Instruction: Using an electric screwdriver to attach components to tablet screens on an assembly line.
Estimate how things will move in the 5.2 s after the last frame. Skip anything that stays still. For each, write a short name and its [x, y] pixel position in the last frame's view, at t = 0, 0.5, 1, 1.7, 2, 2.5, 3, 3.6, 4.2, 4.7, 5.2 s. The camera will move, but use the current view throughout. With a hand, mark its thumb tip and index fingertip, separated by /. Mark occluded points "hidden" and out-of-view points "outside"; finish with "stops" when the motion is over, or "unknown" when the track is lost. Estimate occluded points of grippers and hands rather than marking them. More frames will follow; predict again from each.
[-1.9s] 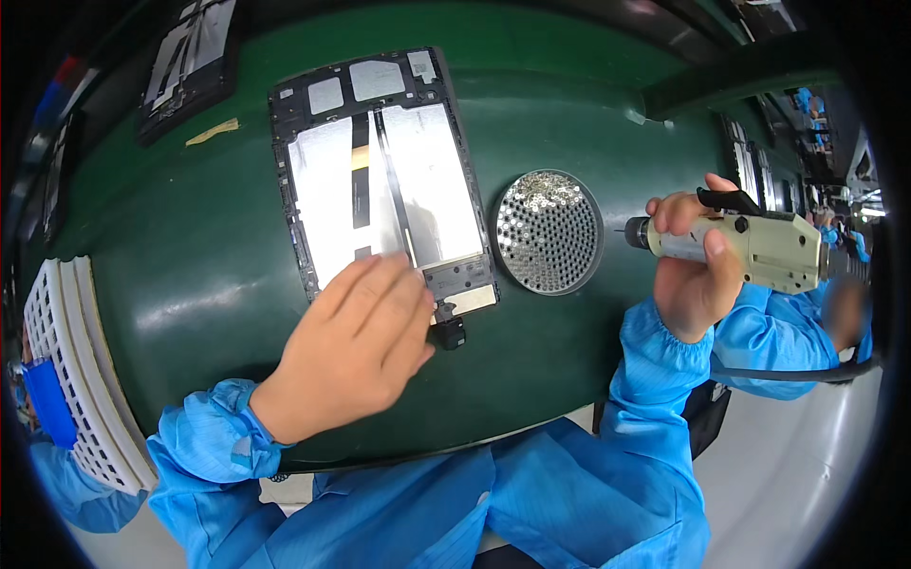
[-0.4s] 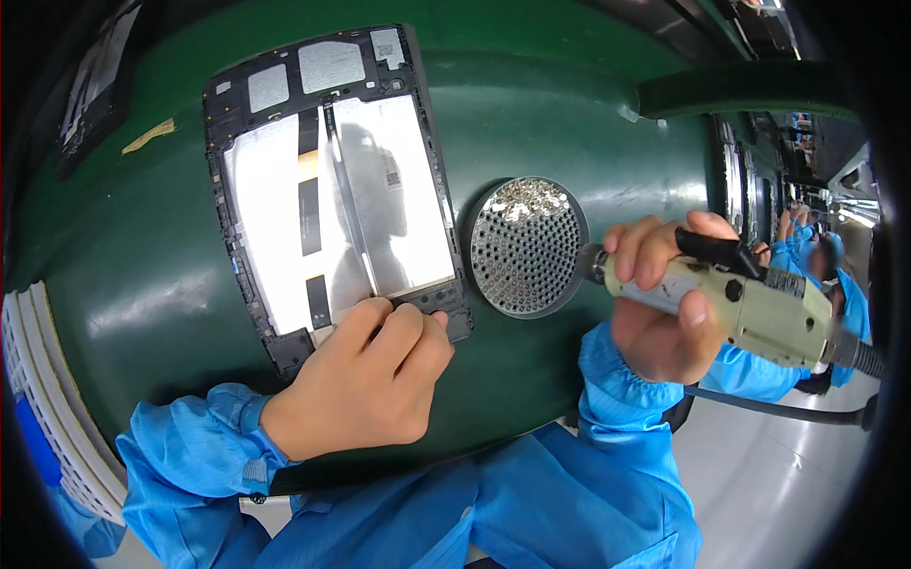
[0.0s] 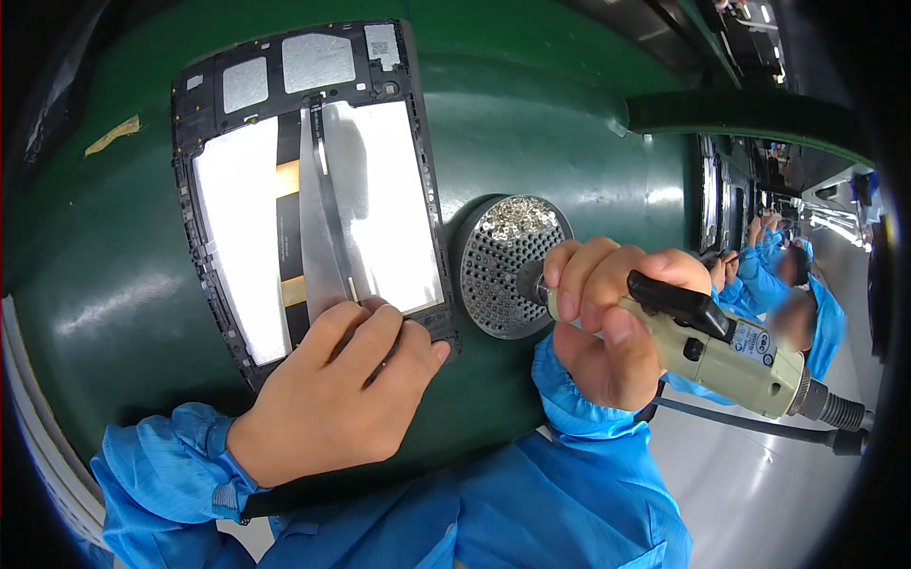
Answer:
beige electric screwdriver: [695, 347] [681, 328] [695, 419] [623, 476] [622, 478] [695, 333] [685, 324] [589, 547] [551, 545] [667, 489] [719, 342]
black-framed tablet screen assembly: [310, 206] [304, 196] [302, 197] [300, 200] [299, 202] [299, 206] [295, 205] [281, 212] [267, 221] [270, 231] [305, 221]
left hand: [399, 379]/[433, 348] [400, 379]/[433, 348] [406, 370]/[427, 346] [417, 371]/[429, 343] [416, 368]/[429, 343] [401, 374]/[425, 344] [402, 375]/[420, 347] [380, 379]/[391, 360] [384, 377]/[383, 351] [382, 389]/[387, 374] [377, 383]/[380, 373]
right hand: [615, 333]/[662, 250] [599, 317]/[639, 240] [645, 419]/[711, 353] [525, 457]/[586, 417] [532, 456]/[585, 419] [601, 304]/[655, 236] [581, 295]/[638, 234] [477, 501]/[551, 483] [449, 493]/[497, 474] [583, 469]/[662, 416] [682, 323]/[718, 265]

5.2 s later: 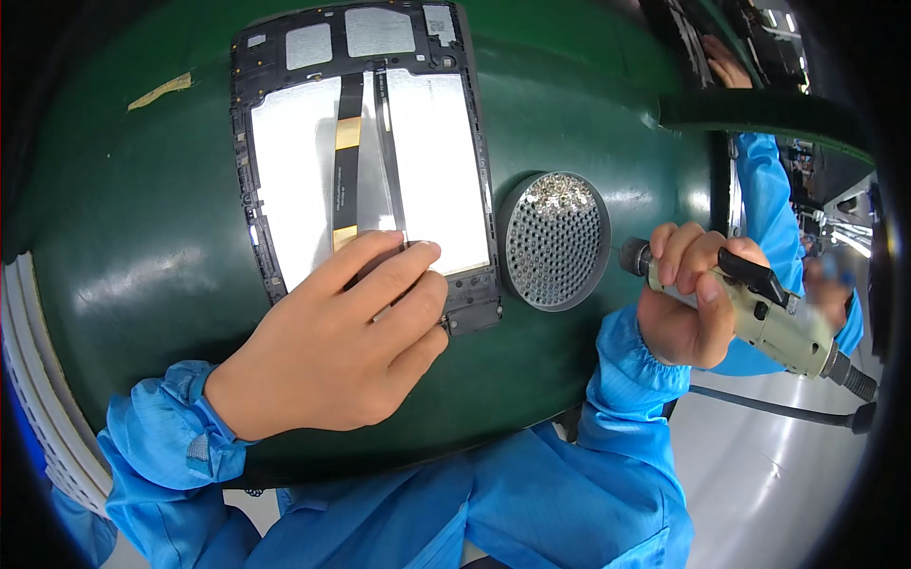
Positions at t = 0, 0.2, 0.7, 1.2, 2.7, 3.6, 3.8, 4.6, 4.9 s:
beige electric screwdriver: [747, 310] [751, 307] [742, 275] [758, 281] [771, 337] [710, 267] [706, 273] [705, 262] [733, 272]
black-framed tablet screen assembly: [363, 164] [373, 162] outside outside stops
black-framed tablet screen assembly: hidden hidden [711, 37] [711, 37] [711, 37] [699, 31] [676, 18] [674, 54] [439, 207]
left hand: [412, 346]/[416, 335] [395, 365]/[417, 339] [325, 83]/[352, 38] [431, 234]/[388, 252] [436, 331]/[415, 327] [632, 74]/[641, 36] [625, 72]/[643, 45] [364, 120]/[395, 67] [311, 319]/[321, 278]
right hand: [713, 291]/[744, 236] [714, 285]/[746, 233] [713, 250]/[728, 202] [725, 246]/[738, 196] [732, 313]/[762, 258] [679, 258]/[701, 230] [671, 259]/[694, 232] [657, 247]/[689, 226] [690, 246]/[709, 223]

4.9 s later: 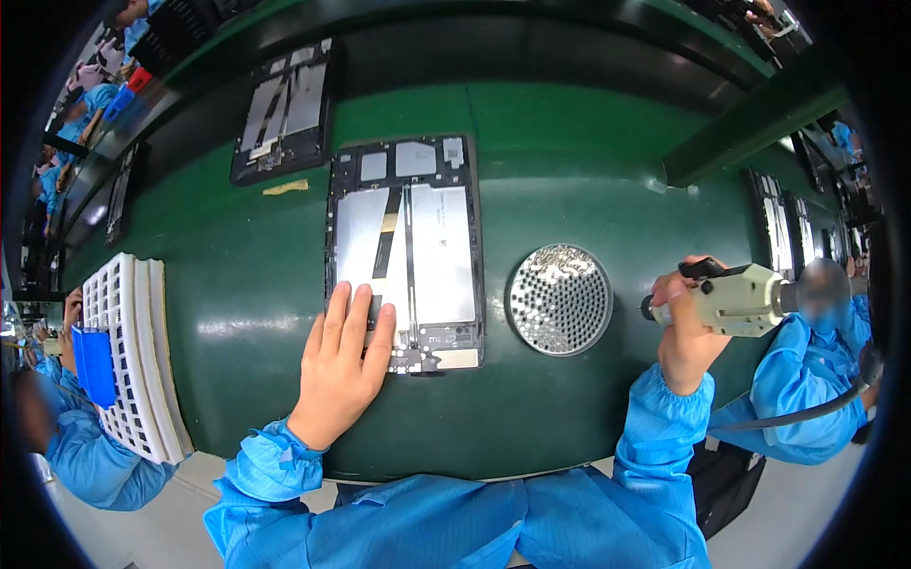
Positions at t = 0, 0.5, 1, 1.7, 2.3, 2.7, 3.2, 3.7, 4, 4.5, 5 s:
beige electric screwdriver: [729, 300] [728, 305] [720, 307] [731, 292] [534, 346] [526, 359] [558, 350] [604, 282] [600, 279] [612, 303] [461, 373]
left hand: [371, 339]/[379, 311] [425, 386]/[440, 373] [445, 369]/[446, 357] [443, 369]/[465, 349] [453, 363]/[476, 347] [459, 363]/[479, 348] [457, 364]/[478, 350] [453, 364]/[474, 352] [453, 364]/[476, 352] [444, 369]/[453, 356] [437, 376]/[434, 365]
right hand: [676, 284]/[695, 258] [677, 282]/[694, 253] [676, 286]/[690, 254] [691, 277]/[707, 225] [501, 368]/[531, 317] [490, 375]/[516, 328] [521, 368]/[550, 316] [562, 290]/[589, 231] [555, 287]/[582, 233] [573, 305]/[615, 244] [439, 386]/[464, 339]

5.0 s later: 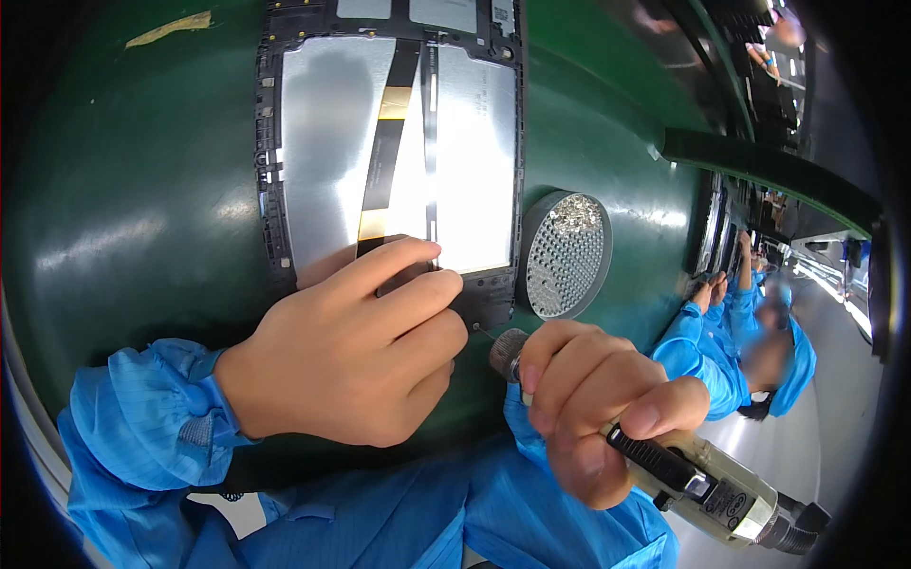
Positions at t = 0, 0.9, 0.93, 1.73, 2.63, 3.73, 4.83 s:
beige electric screwdriver: [683, 477] [730, 418] [737, 412] [727, 334] [727, 336] [726, 333] [708, 296]
black-framed tablet screen assembly: [394, 145] [396, 146] [395, 145] [404, 143] [416, 146] [412, 148] [526, 50]
left hand: [426, 359]/[427, 347] [434, 338]/[455, 315] [432, 336]/[454, 313] [422, 346]/[440, 332] [410, 346]/[432, 326] [408, 345]/[430, 334] [369, 210]/[404, 129]
right hand: [572, 457]/[653, 415] [680, 396]/[735, 359] [692, 384]/[743, 346] [696, 319]/[728, 278] [690, 321]/[726, 279] [689, 323]/[724, 277] [664, 267]/[692, 245]

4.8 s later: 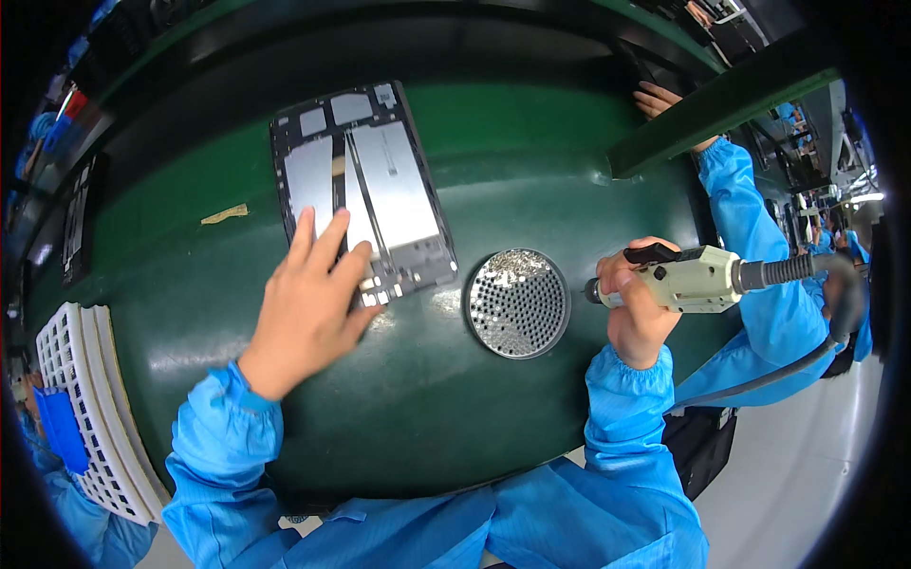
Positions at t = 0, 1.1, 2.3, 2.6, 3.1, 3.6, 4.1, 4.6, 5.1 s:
beige electric screwdriver: [680, 280] [666, 295] [595, 298] [655, 312] [685, 290] [673, 277] [691, 313] [681, 290] [695, 296]
black-framed tablet screen assembly: [362, 192] [174, 145] stops
left hand: [365, 307]/[365, 251] [479, 350]/[512, 258] [487, 347]/[501, 277] [485, 344]/[500, 273] [444, 248]/[466, 201] [423, 250]/[433, 209] [300, 208]/[293, 161] [328, 221]/[323, 172] [294, 228]/[269, 170]
right hand: [619, 276]/[639, 242] [596, 285]/[626, 239] [528, 302]/[557, 258] [615, 316]/[642, 250] [632, 272]/[652, 242] [632, 259]/[655, 226] [656, 303]/[680, 263] [644, 289]/[662, 235] [646, 286]/[667, 241]

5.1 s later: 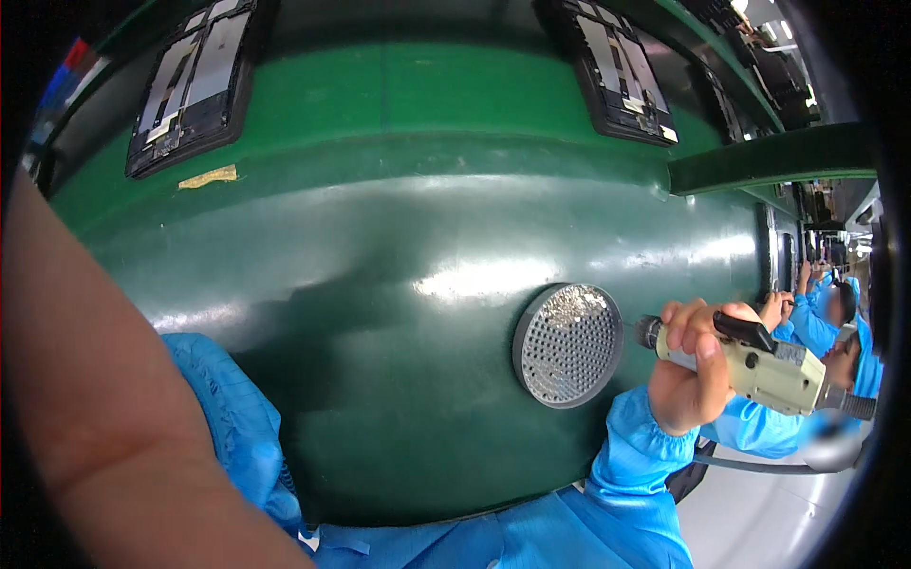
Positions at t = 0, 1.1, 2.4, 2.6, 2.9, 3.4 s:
beige electric screwdriver: [747, 364] [701, 321] [726, 326] [728, 335] [737, 346] [747, 368]
black-framed tablet screen assembly: [618, 68] [611, 64] [382, 253] [380, 244] [382, 238] [380, 237]
left hand: [333, 234]/[307, 147] [570, 140]/[582, 94] [378, 385]/[389, 339] [418, 346]/[415, 319] [431, 371]/[441, 350] [445, 384]/[452, 363]
right hand: [707, 343]/[733, 298] [654, 304]/[682, 284] [682, 304]/[705, 281] [684, 311]/[708, 289] [689, 317]/[716, 294] [704, 339]/[734, 305]

